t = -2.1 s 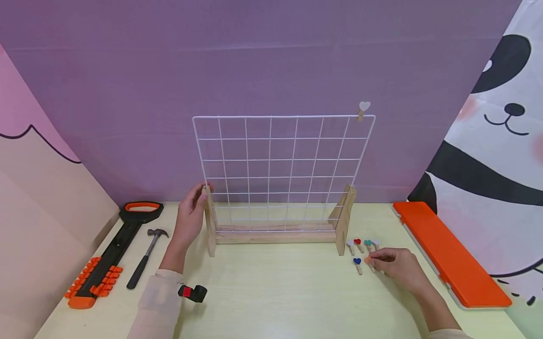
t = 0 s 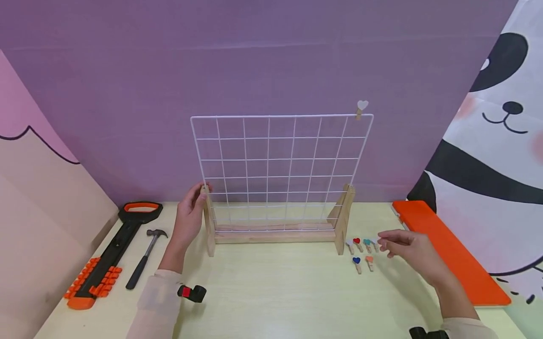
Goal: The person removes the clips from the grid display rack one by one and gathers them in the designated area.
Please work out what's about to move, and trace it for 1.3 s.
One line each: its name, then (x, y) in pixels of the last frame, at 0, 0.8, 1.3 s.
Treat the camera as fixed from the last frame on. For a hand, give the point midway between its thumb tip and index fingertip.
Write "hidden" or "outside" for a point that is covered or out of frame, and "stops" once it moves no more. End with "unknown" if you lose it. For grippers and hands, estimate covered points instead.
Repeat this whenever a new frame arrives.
right hand: (386, 235) (393, 132) (382, 109)

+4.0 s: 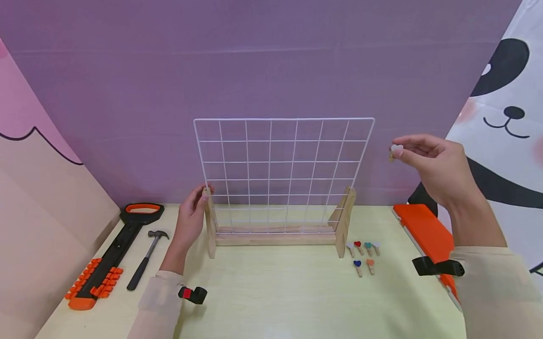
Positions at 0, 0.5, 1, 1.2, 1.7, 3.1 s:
white heart wooden clip: (395, 153) (395, 183) (394, 219) (392, 232) (386, 255) (380, 261)
right hand: (400, 148) (401, 178) (396, 214) (396, 226) (389, 246) (383, 257)

